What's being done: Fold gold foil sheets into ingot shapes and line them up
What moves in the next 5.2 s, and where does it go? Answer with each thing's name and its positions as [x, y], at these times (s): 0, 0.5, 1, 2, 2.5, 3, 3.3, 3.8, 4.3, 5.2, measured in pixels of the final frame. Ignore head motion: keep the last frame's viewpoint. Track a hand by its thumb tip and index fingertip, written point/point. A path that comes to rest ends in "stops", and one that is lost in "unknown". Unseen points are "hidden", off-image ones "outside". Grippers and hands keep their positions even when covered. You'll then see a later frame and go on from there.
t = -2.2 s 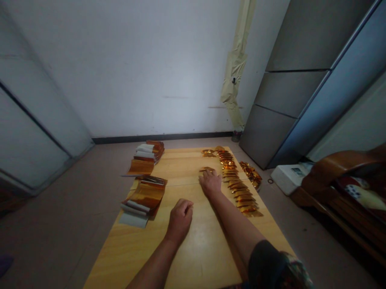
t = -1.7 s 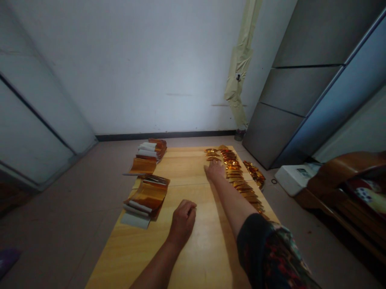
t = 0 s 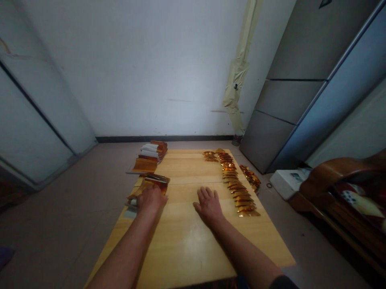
gold foil sheet with white back: [150, 189] [149, 187] [148, 187] [147, 192] [183, 194] [193, 209] [194, 212] [197, 213] [192, 203] [192, 201]
left hand: [166, 195]/[159, 192] [158, 193]/[158, 198] [161, 192]/[158, 194] [153, 176]/[152, 182] [174, 183]/[171, 185] [187, 196]/[187, 187] [190, 201]/[196, 200] [191, 203]/[198, 200] [192, 207]/[193, 199] [188, 210]/[191, 204]
right hand: [195, 203]/[197, 191] [194, 202]/[196, 190] [194, 202]/[196, 190] [194, 202]/[196, 190] [199, 190]/[201, 178] [204, 212]/[197, 206] [204, 213]/[199, 208] [213, 223]/[200, 212] [201, 198]/[198, 202] [197, 193]/[199, 195]

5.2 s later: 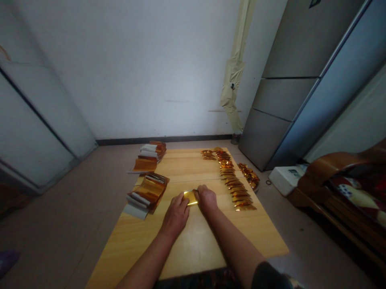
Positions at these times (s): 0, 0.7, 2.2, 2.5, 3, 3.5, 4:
right hand: [196, 190]/[198, 192] [197, 189]/[198, 191] [197, 199]/[199, 193] [199, 200]/[200, 192] [209, 201]/[204, 191] [204, 205]/[198, 197] [199, 198]/[198, 202]

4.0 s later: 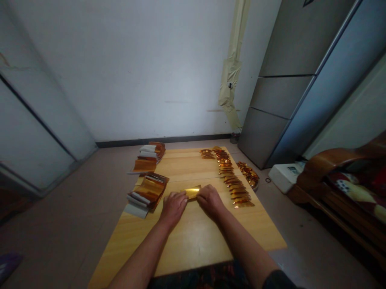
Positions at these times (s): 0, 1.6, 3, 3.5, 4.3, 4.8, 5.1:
left hand: [186, 199]/[189, 198] [183, 194]/[184, 194] [179, 196]/[185, 195] [182, 195]/[183, 188] [181, 198]/[185, 198] [184, 197]/[185, 199] [186, 197]/[187, 197]
right hand: [199, 196]/[198, 201] [196, 188]/[196, 187] [203, 194]/[198, 191] [203, 194]/[196, 191] [202, 196]/[197, 196] [201, 195]/[200, 198] [202, 195]/[200, 194]

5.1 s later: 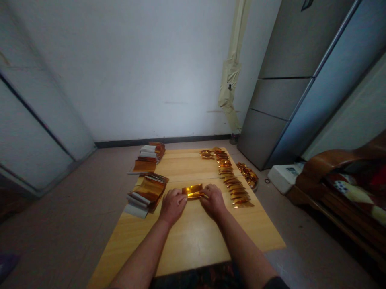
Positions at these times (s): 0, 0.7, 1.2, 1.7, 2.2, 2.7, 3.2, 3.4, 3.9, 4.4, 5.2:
right hand: [202, 196]/[199, 195] [200, 193]/[200, 197] [201, 190]/[202, 192] [201, 191]/[202, 191] [202, 190]/[202, 189] [200, 191]/[198, 193] [196, 193]/[198, 190] [201, 193]/[199, 192] [206, 192]/[201, 192] [197, 191]/[192, 190] [191, 192]/[194, 187]

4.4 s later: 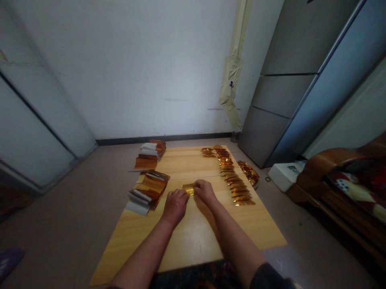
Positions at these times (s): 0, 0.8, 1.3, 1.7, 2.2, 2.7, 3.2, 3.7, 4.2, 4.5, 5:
left hand: [188, 198]/[190, 198] [184, 200]/[187, 200] [184, 199]/[188, 198] [184, 199]/[188, 198] [181, 198]/[185, 198] [181, 199]/[185, 200] [184, 196]/[187, 191] [184, 197]/[187, 199] [185, 197]/[186, 199] [184, 196]/[185, 187] [182, 197]/[184, 189]
right hand: [198, 189]/[194, 188] [193, 190]/[195, 185] [209, 185]/[207, 186] [194, 192]/[191, 191] [188, 195]/[191, 189] [197, 193]/[195, 189] [200, 194]/[197, 190] [202, 194]/[198, 194] [205, 196]/[203, 187] [205, 196]/[202, 184] [205, 196]/[201, 195]

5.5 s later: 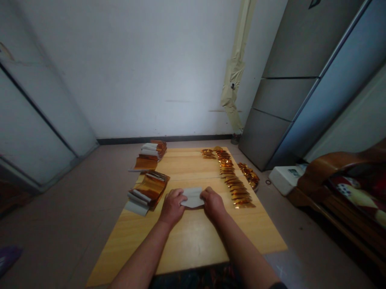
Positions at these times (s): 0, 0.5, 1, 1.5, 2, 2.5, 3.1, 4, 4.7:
left hand: [180, 204]/[187, 201] [184, 210]/[189, 203] [187, 200]/[187, 204] [187, 200]/[187, 202] [184, 201]/[186, 193] [186, 202]/[189, 201] [188, 200]/[189, 202] [189, 210]/[194, 203] [193, 208]/[194, 206]
right hand: [205, 199]/[200, 200] [202, 198]/[201, 199] [201, 196]/[199, 186] [200, 194]/[195, 192] [199, 201]/[194, 198] [199, 205]/[198, 205] [193, 204]/[193, 198] [200, 209]/[198, 207] [200, 209]/[198, 206]

